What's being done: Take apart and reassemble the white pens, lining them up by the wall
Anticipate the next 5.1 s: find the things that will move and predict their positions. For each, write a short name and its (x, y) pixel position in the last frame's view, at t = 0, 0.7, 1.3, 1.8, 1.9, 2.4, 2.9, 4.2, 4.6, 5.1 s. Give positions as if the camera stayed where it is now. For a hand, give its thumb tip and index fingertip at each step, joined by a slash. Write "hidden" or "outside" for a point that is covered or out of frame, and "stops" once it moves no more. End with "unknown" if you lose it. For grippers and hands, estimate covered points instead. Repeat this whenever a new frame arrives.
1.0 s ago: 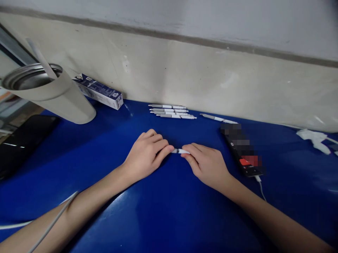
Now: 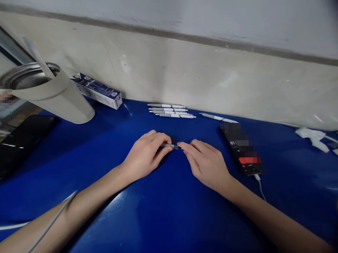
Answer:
white pen barrel with refill: (186, 149) (195, 148) stops
grey pen grip section: (168, 145) (156, 133) (157, 133) (157, 133) (157, 133) (157, 133) hidden (156, 137) (163, 138) (164, 138)
left hand: (171, 147)/(172, 146) (155, 133)/(160, 132) (160, 139)/(162, 134) (161, 141)/(163, 143) (161, 140)/(162, 142) (161, 138)/(163, 140) (162, 139)/(164, 141) (158, 140)/(156, 135) (159, 140)/(164, 138) (160, 140)/(164, 138)
right hand: (188, 151)/(179, 145) (191, 147)/(187, 148) (191, 147)/(187, 148) (189, 149)/(182, 145) (189, 148)/(184, 147) (189, 149)/(185, 147) (188, 150)/(183, 148) (189, 151)/(182, 147) (190, 148)/(185, 146) (190, 148)/(185, 146)

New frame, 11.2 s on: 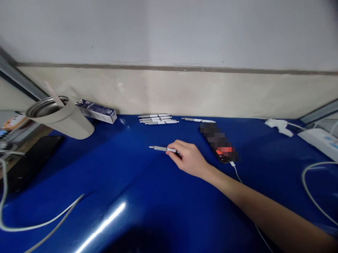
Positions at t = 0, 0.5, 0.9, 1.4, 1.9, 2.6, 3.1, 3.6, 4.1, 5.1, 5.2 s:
white pen barrel with refill: (171, 150) (172, 149) (171, 152) (178, 142) (182, 141) (175, 144) (171, 150) (166, 134) (167, 123) stops
grey pen grip section: (159, 148) (163, 149) (163, 153) (177, 139) (184, 132) (174, 141) (165, 150) (159, 134) (154, 125) stops
white pen barrel with refill: (204, 121) (204, 121) (204, 121) (204, 121) (204, 121) (204, 121) (204, 121) (204, 121) (198, 118) (172, 149) (172, 149)
grey pen grip section: (189, 119) (189, 119) (189, 119) (189, 119) (189, 119) (189, 119) (189, 119) (189, 119) (188, 117) (162, 149) (162, 149)
right hand: (170, 152)/(167, 152) (171, 150)/(170, 152) (169, 152)/(169, 155) (176, 141)/(175, 148) (181, 136)/(178, 143) (173, 143)/(174, 150) (168, 151)/(166, 153) (167, 135)/(161, 135) (193, 117)/(194, 120) (169, 150)/(164, 150) (170, 150)/(165, 150)

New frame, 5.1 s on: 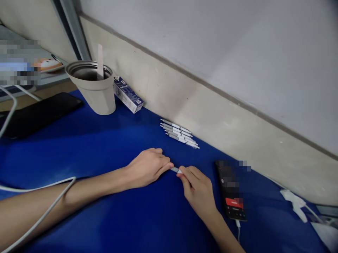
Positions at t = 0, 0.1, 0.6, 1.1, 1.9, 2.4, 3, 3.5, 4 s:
white pen barrel with refill: (181, 172) (181, 172) (184, 174) (184, 173) (183, 174) (189, 175) (194, 175) stops
grey pen grip section: (174, 169) (174, 169) (173, 169) (173, 168) (174, 170) (174, 164) (168, 157) (170, 161) (170, 161)
left hand: (174, 165)/(163, 173) (173, 166)/(168, 169) (174, 171)/(174, 167) (175, 170)/(173, 169) (173, 170)/(168, 172) (173, 165)/(175, 164) (165, 161)/(167, 160) (174, 168)/(173, 167) (170, 159)/(172, 160)
right hand: (181, 174)/(175, 171) (181, 174)/(176, 171) (182, 175)/(177, 174) (181, 175)/(177, 174) (180, 176)/(176, 174) (183, 174)/(180, 172) (188, 172)/(185, 174) (185, 174)/(179, 174) (187, 173)/(182, 173)

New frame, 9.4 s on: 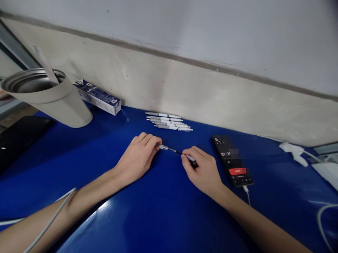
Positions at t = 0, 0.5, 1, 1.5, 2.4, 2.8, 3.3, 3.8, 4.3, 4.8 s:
white pen barrel with refill: (190, 157) (185, 159) (178, 162) (179, 162) (179, 160) (180, 160) (181, 160) (181, 164) (200, 162) (198, 166)
grey pen grip section: (161, 146) (164, 151) (168, 160) (166, 159) (168, 158) (168, 157) (170, 158) (171, 162) (202, 154) (199, 161)
left hand: (158, 147)/(161, 147) (162, 152)/(164, 150) (168, 161)/(168, 159) (168, 160)/(167, 155) (167, 159)/(165, 159) (168, 160)/(168, 155) (167, 158)/(165, 156) (170, 164)/(164, 162) (170, 162)/(166, 160) (168, 161)/(165, 161)
right hand: (185, 156)/(182, 157) (181, 159)/(178, 157) (179, 164)/(171, 159) (179, 164)/(171, 159) (178, 163)/(171, 158) (179, 162)/(172, 158) (178, 163)/(172, 159) (176, 164)/(178, 170) (186, 157)/(201, 170) (183, 159)/(201, 173)

